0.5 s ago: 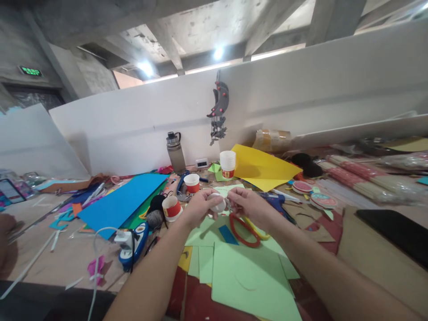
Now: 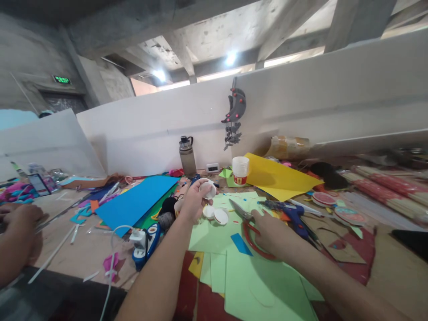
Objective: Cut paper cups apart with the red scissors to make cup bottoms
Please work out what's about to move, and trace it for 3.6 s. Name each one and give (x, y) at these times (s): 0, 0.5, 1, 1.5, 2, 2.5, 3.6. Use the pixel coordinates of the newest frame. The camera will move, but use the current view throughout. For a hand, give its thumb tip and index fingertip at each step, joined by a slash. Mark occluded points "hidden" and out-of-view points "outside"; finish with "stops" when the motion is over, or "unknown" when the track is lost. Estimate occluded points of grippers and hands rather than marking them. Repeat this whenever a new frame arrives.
red-handled scissors: (252, 228) (252, 217) (243, 215) stops
right hand: (260, 229)/(252, 220) (245, 214)/(238, 194) (245, 216)/(236, 201) (249, 214)/(238, 200) stops

